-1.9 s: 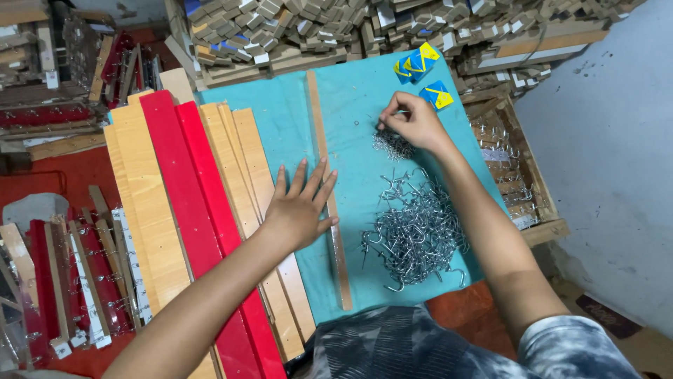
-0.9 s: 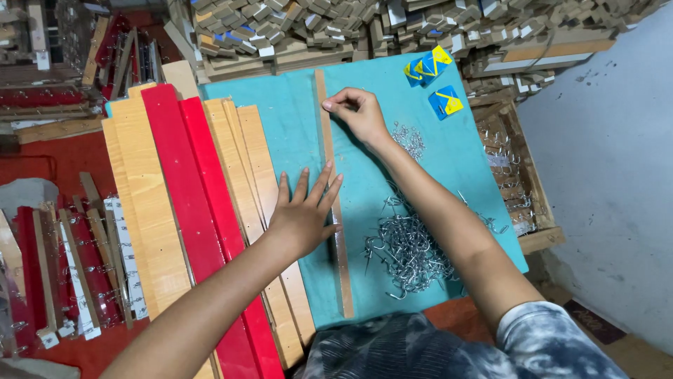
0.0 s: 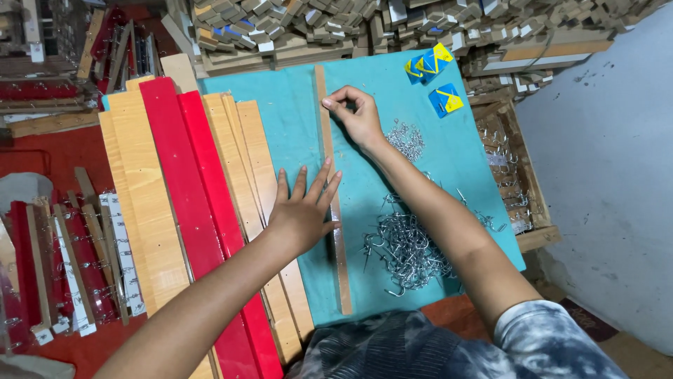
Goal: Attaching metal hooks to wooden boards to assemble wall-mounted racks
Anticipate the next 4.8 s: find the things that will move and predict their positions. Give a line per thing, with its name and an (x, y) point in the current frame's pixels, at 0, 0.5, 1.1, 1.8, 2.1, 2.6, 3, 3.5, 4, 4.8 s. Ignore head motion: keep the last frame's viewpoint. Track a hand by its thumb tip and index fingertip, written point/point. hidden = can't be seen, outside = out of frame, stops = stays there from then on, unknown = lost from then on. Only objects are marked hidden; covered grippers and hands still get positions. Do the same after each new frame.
right hand: (322, 99)/(324, 96) (325, 108)/(330, 111) (322, 109)/(321, 104) (324, 112)/(317, 96) (321, 108)/(326, 107) (323, 110)/(324, 108) (323, 109)/(328, 109) stops

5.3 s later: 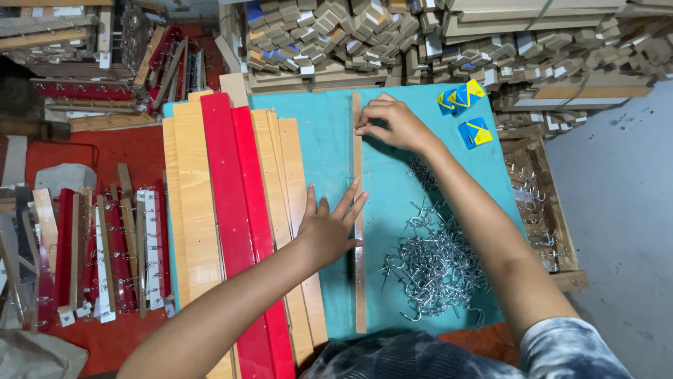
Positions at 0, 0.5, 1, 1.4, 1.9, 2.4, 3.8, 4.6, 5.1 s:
light wood-grain board: (359, 214) (359, 213) (358, 213) (358, 213) (358, 214) (359, 214) (354, 177) stops
small screw eye: (356, 131) (355, 129) (357, 129) (356, 130) (355, 130) (357, 129) (357, 103) stops
left hand: (361, 242)/(365, 193) (362, 242)/(365, 192) (361, 241)/(365, 193) (360, 240)/(363, 193) (361, 240)/(363, 193) (362, 241)/(365, 193) (359, 227)/(359, 181) (355, 285)/(355, 242) (358, 325)/(362, 272)
right hand: (354, 132)/(360, 129) (357, 136)/(356, 126) (356, 131)/(363, 132) (356, 131)/(358, 129) (358, 136)/(356, 125) (357, 132)/(364, 133) (360, 105)/(362, 105) (409, 175)/(411, 172) (375, 232)/(372, 221)

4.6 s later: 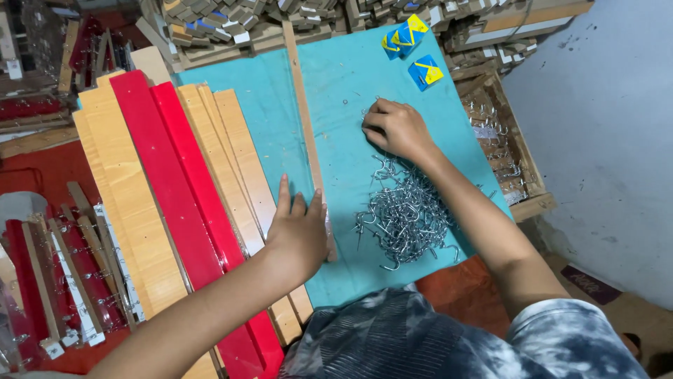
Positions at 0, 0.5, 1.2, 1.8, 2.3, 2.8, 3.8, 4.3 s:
small screw eye: hidden (331, 183) (320, 207) stops
left hand: (328, 251)/(321, 208) (339, 289)/(334, 236) (338, 288)/(336, 237) (330, 285)/(334, 247) (324, 285)/(335, 243) (323, 289)/(332, 249) (325, 281)/(333, 242) (324, 280)/(333, 240)
right hand: (366, 130)/(367, 126) (336, 193)/(331, 182) (324, 211)/(323, 204) (325, 212)/(333, 217) (326, 216)/(312, 206) (319, 215)/(332, 217) (316, 214)/(333, 215) (325, 212)/(323, 213)

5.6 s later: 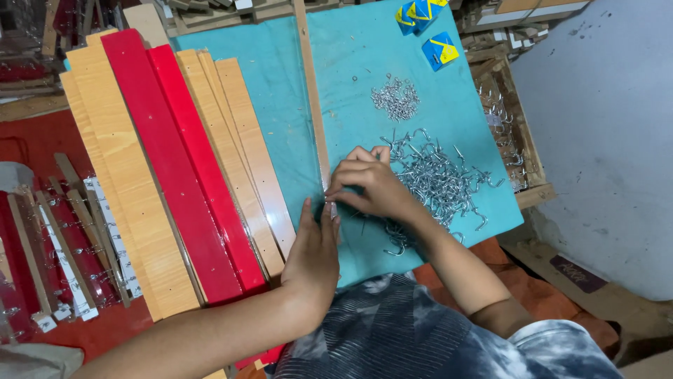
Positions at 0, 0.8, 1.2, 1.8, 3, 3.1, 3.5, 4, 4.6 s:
right hand: (326, 199)/(333, 199) (329, 191)/(342, 198) (330, 197)/(326, 195) (333, 199)/(327, 196) (324, 193)/(327, 198) (325, 195)/(332, 197) (329, 201)/(325, 199) (320, 209)/(317, 190) (393, 134)/(390, 130)

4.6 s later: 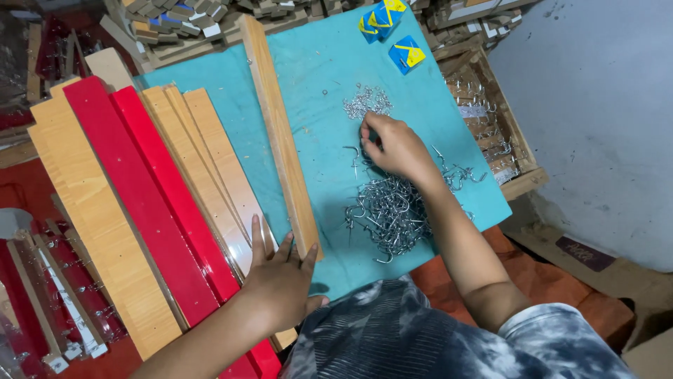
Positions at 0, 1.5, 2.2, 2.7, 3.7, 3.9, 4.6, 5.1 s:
light wood-grain board: (281, 139) (279, 144) (281, 148) (279, 147) (282, 152) (285, 153) (278, 145) (280, 148)
metal screw hook: hidden (272, 133) (278, 138) (266, 145) (269, 143) (279, 141) stops
metal screw hook: hidden hidden hidden hidden hidden hidden (355, 160) (304, 196)
left hand: (330, 302)/(318, 248) (331, 300)/(311, 251) (324, 277)/(310, 234) (317, 270)/(313, 221) (327, 269)/(319, 222) (327, 268)/(319, 222) (319, 253)/(302, 208) (311, 258)/(298, 217)
right hand: (369, 142)/(366, 138) (286, 133)/(293, 139) (285, 135)/(286, 135) (278, 141)/(282, 145) (281, 133)/(286, 139) (288, 161)/(289, 131) (367, 154)/(364, 157) (309, 203)/(310, 196)

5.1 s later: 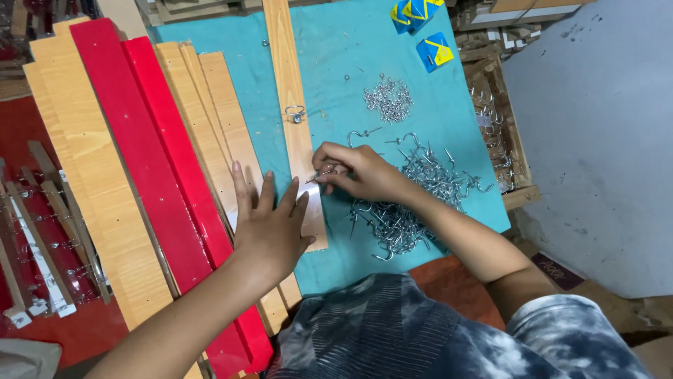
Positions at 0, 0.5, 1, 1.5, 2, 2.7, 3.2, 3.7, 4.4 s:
light wood-grain board: (296, 121) (294, 120) (296, 120) (297, 118) (302, 122) (301, 123) (304, 122) (302, 116) (307, 145)
metal screw hook: (321, 174) (310, 178) (301, 182) (314, 177) (314, 177) (314, 177) (314, 177) hidden hidden
metal screw hook: (362, 134) (362, 134) (362, 134) (358, 127) (357, 199) (335, 225) (330, 236) hidden hidden
metal screw hook: (365, 154) (365, 154) (365, 154) (365, 154) (365, 154) (365, 154) (365, 154) (363, 153) (308, 74)
left hand: (312, 239)/(303, 196) (312, 241)/(303, 197) (316, 247)/(304, 205) (318, 246)/(304, 203) (313, 234)/(287, 186) (312, 234)/(293, 178) (316, 238)/(302, 170) (338, 235)/(331, 170) (351, 272)/(342, 200)
right hand: (318, 182)/(320, 176) (316, 180)/(307, 179) (314, 191)/(299, 184) (358, 145)/(355, 122) (345, 211)/(338, 205) (327, 226)/(325, 222) (324, 235)/(317, 233) (366, 155)/(367, 140) (305, 70)/(314, 65)

